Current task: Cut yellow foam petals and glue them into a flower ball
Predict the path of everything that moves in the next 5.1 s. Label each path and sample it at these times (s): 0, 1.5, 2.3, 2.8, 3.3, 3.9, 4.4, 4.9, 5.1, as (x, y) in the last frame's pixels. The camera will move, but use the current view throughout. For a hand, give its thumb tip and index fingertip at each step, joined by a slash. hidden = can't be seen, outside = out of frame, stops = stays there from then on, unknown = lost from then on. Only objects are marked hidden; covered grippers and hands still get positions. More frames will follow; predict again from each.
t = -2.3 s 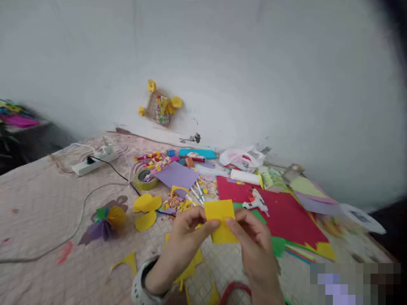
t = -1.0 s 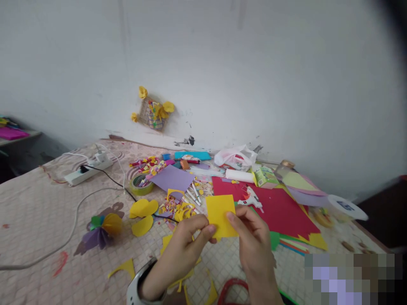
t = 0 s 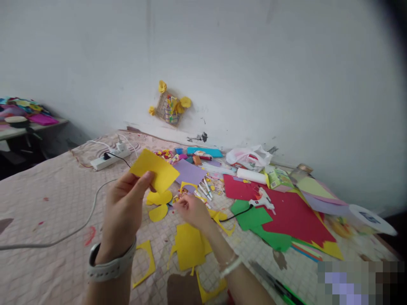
yellow foam rectangle: (155, 170) (225, 216) (237, 222) (236, 225) (234, 229) (235, 230) (237, 223) (234, 225) (231, 220)
left hand: (153, 174)/(153, 180) (227, 220)/(215, 227) (233, 226)/(226, 232) (227, 225)/(227, 229) (224, 230)/(220, 224) (222, 228)/(221, 223) (227, 240)/(224, 231) (228, 214)/(219, 221) (222, 210)/(215, 221)
right hand: (173, 203)/(177, 207) (230, 209)/(232, 203) (234, 213)/(227, 216) (234, 217)/(227, 216) (230, 221)/(223, 221) (231, 221)/(223, 218) (233, 215)/(229, 213) (231, 217)/(225, 213) (230, 217)/(225, 216)

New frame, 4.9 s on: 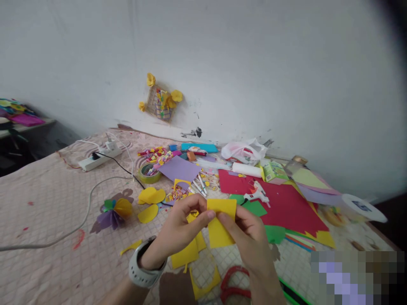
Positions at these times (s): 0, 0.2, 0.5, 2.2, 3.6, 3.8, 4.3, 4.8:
yellow foam rectangle: (221, 223) (218, 218) (221, 220) (182, 188) (196, 196) stops
scissors with red and yellow handles: (235, 286) (235, 286) (235, 286) (231, 297) (235, 197) stops
left hand: (214, 212)/(206, 219) (209, 208)/(202, 219) (217, 216)/(210, 221) (193, 195)/(190, 197) (211, 202)/(210, 199) (209, 201)/(207, 199) (209, 201)/(207, 203) (208, 199)/(209, 206)
right hand: (218, 215)/(213, 211) (217, 215)/(214, 213) (222, 213)/(223, 220) outside/(242, 295) (211, 199)/(224, 198) (212, 199)/(223, 199) (208, 202)/(222, 199) (211, 200)/(223, 201)

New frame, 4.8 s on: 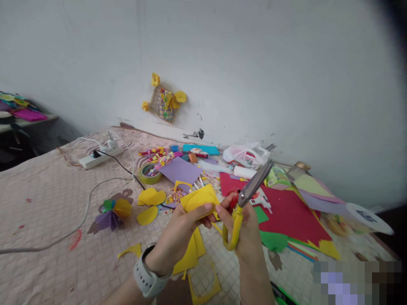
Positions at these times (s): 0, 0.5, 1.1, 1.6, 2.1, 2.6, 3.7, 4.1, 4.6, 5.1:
yellow foam rectangle: (200, 201) (201, 200) (197, 199) (198, 200) (200, 202) (202, 202) (202, 201) (206, 200) (212, 192) (205, 189)
scissors with red and yellow handles: (242, 201) (241, 201) (249, 211) (250, 209) (245, 205) (248, 202) (248, 200) (254, 204) (268, 209) (256, 201)
left hand: (212, 205)/(213, 212) (217, 208)/(214, 215) (211, 206)/(209, 212) (212, 206)/(210, 216) (213, 207)/(213, 216) (215, 208)/(205, 221) (209, 203)/(199, 216) (210, 207)/(207, 211) (213, 208)/(212, 200) (207, 201)/(205, 206)
right hand: (215, 206)/(228, 207) (214, 208)/(227, 207) (215, 211)/(227, 208) (216, 209)/(227, 207) (215, 207)/(225, 209) (217, 206)/(227, 203) (216, 206)/(227, 203) (223, 206)/(233, 204) (226, 203)/(234, 204) (222, 200)/(227, 203)

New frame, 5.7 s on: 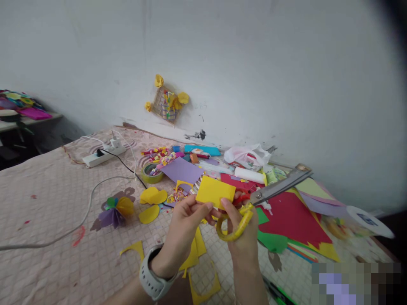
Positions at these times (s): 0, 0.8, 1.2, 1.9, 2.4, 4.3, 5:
yellow foam rectangle: (216, 192) (216, 192) (217, 192) (216, 192) (216, 193) (185, 199) (196, 204)
scissors with red and yellow handles: (256, 198) (256, 197) (256, 197) (256, 197) (256, 198) hidden (216, 227)
left hand: (214, 203)/(214, 209) (213, 202)/(212, 208) (212, 201)/(212, 208) (212, 201)/(211, 209) (212, 202)/(212, 208) (200, 201)/(196, 204) (210, 211)/(206, 213)

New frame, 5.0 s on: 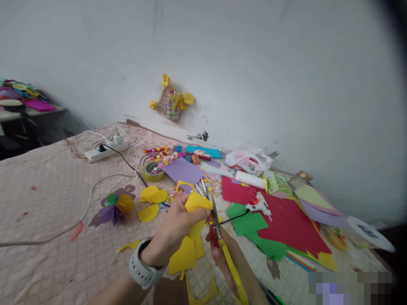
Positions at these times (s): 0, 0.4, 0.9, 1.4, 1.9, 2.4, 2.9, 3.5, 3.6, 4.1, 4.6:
yellow foam rectangle: (198, 206) (198, 206) (198, 206) (198, 206) (198, 206) (201, 208) (214, 221) (214, 211) (215, 209) (209, 204) (182, 187)
scissors with red and yellow handles: (218, 230) (217, 231) (218, 231) (218, 231) (218, 231) (224, 238) (248, 218) (256, 215) (261, 213) (254, 211) (212, 238)
left hand: (212, 213)/(209, 215) (212, 213)/(210, 216) (211, 213)/(210, 216) (210, 213)/(209, 214) (211, 213)/(209, 214) (213, 217)/(213, 218) (228, 237)/(225, 239) (226, 223)/(223, 227) (225, 217)/(223, 220) (223, 211)/(223, 210) (196, 192)/(195, 193)
right hand: (211, 247)/(207, 243) (210, 246)/(207, 243) (210, 246)/(207, 245) (210, 244)/(207, 245) (210, 245)/(210, 248) (222, 261)/(215, 252) (225, 230)/(232, 224) (227, 218)/(237, 217) (231, 214)/(238, 215) (226, 209)/(230, 211) (199, 255)/(196, 245)

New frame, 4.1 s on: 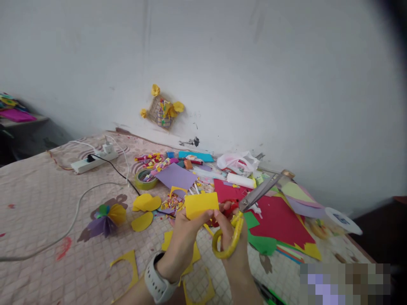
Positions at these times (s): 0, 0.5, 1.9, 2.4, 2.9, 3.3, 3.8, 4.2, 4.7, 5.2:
yellow foam rectangle: (202, 205) (175, 191) (189, 200) stops
scissors with red and yellow handles: (242, 208) (206, 239) (211, 232) stops
left hand: (214, 211)/(214, 210) (189, 195)/(188, 196) (202, 205)/(201, 202) (201, 204)/(201, 202) (202, 204)/(200, 204) (202, 204)/(199, 208) (201, 204)/(198, 205) stops
right hand: (217, 208)/(221, 210) (195, 256)/(191, 248) (203, 245)/(196, 240) (201, 247)/(196, 241) (202, 244)/(197, 244) (202, 244)/(198, 244) (203, 243)/(197, 244) (202, 242)/(197, 245) (200, 242)/(198, 247) (199, 241)/(200, 248)

